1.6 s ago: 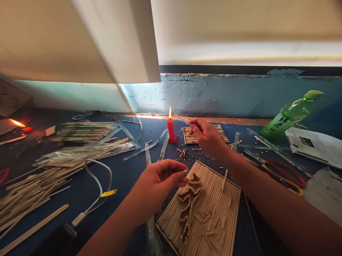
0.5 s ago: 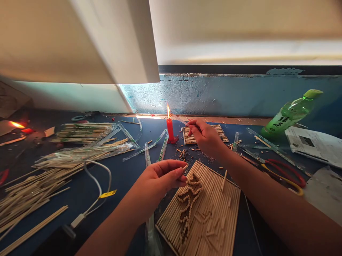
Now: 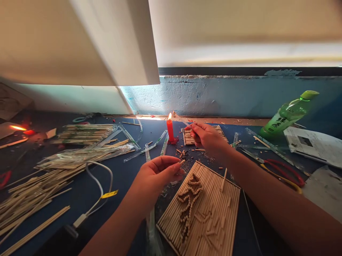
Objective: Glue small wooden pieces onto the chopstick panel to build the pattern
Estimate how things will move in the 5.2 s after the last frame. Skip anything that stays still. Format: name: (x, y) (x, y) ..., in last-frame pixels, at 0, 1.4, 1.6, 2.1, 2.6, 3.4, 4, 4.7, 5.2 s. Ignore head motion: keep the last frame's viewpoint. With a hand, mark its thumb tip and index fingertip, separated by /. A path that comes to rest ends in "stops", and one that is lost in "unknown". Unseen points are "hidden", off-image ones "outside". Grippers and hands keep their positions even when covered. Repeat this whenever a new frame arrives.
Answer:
translucent hot glue stick: (183, 120) (198, 161) (199, 159) (198, 161) (198, 161) (200, 159) (214, 142) (223, 147) (218, 153)
small cut wooden piece: (182, 162) (183, 158) (183, 159) (183, 159) (182, 158) (177, 156) (183, 160) (186, 162) (189, 167)
left hand: (181, 165)/(179, 164) (183, 164)/(178, 163) (185, 165)/(179, 164) (184, 165)/(179, 165) (181, 163)/(176, 162) (178, 159)/(173, 158) (183, 163)/(178, 162) (184, 164)/(181, 163) (190, 167)/(185, 168)
right hand: (192, 125)/(187, 130) (210, 169)/(210, 173) (212, 163)/(210, 171) (211, 165)/(208, 176) (211, 166)/(209, 178) (210, 164)/(208, 176) (222, 149)/(217, 158) (223, 150)/(223, 154) (218, 153)/(220, 155)

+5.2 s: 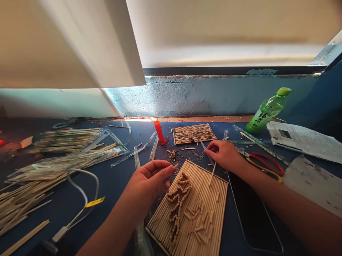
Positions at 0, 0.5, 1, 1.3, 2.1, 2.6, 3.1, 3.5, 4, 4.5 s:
small cut wooden piece: (175, 166) (177, 172) (181, 173) (180, 174) (180, 173) (182, 173) (181, 173) (181, 173) (181, 173) (180, 178)
left hand: (175, 167)/(171, 167) (180, 173)/(172, 171) (186, 179)/(182, 176) (181, 177)/(178, 175) (181, 175)/(179, 174) (182, 175)/(181, 176) (181, 175)/(180, 175) (182, 175)/(180, 176) (181, 175)/(180, 175) (175, 180)/(175, 183)
right hand: (206, 151)/(208, 152) (192, 184)/(181, 177) (192, 181)/(185, 181) (198, 173)/(195, 171) (196, 184)/(193, 183) (195, 185)/(192, 185) (196, 185)/(193, 186) (195, 184)/(192, 184) (195, 186)/(192, 186) (210, 173)/(205, 171)

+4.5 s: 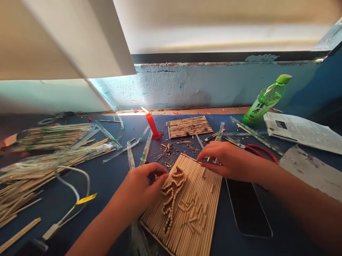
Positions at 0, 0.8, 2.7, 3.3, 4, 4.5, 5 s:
left hand: (168, 175)/(169, 177) (168, 171)/(167, 173) (165, 176)/(163, 172) (169, 181)/(168, 177) (164, 165)/(162, 164) (164, 162)/(162, 162) (174, 182)/(174, 180)
right hand: (204, 166)/(199, 165) (247, 155)/(241, 152) (247, 170)/(252, 174) (248, 181)/(245, 175) (266, 228)/(239, 165) (260, 214)/(238, 164) (244, 183)/(235, 156)

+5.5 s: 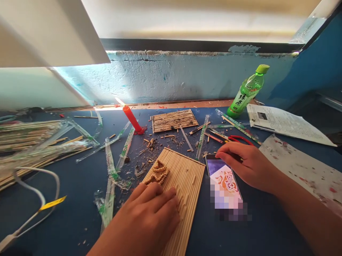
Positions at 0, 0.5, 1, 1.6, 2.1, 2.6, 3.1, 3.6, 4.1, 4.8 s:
small cut wooden piece: (193, 181) (193, 181) (189, 181) (180, 164) (176, 159) (179, 164) (181, 157) (172, 168) (173, 161) (175, 166)
left hand: (179, 213)/(184, 210) (175, 215)/(185, 205) (168, 201)/(175, 196) (161, 184)/(161, 181) (160, 180)/(162, 172) (163, 171)/(165, 169) (142, 158)/(146, 151) (168, 177)/(171, 176) (166, 177)/(169, 176) (165, 173)/(166, 170)
right hand: (221, 157)/(220, 161) (212, 158)/(205, 157) (191, 180)/(190, 183) (182, 168)/(183, 167) (185, 160)/(178, 162) (185, 165)/(181, 167) (186, 160)/(184, 160) (177, 170)/(174, 171) (179, 163)/(175, 164) (178, 166)/(175, 169)

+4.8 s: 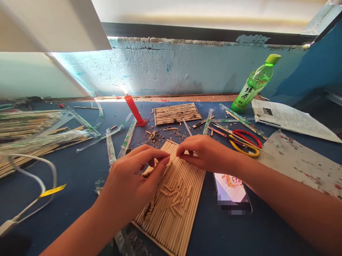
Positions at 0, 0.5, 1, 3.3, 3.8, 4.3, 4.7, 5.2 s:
small cut wooden piece: (178, 157) (175, 158) (189, 137) hidden hidden hidden hidden (175, 150)
left hand: (168, 162)/(170, 159) (167, 162)/(170, 161) (166, 164)/(168, 161) outside/(307, 200) outside/(304, 198) outside/(306, 203) outside (172, 146)/(176, 152)
right hand: (182, 157)/(178, 160) (180, 158)/(176, 161) (193, 137)/(190, 137) unknown

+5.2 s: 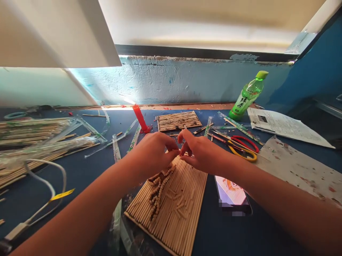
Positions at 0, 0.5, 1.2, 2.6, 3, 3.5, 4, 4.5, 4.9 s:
small cut wooden piece: (180, 154) (178, 157) (180, 156) (210, 154) stops
right hand: (184, 158)/(179, 147) (180, 159)/(175, 147) (181, 159)/(175, 147) (219, 157)/(213, 153) (218, 157)/(211, 153) stops

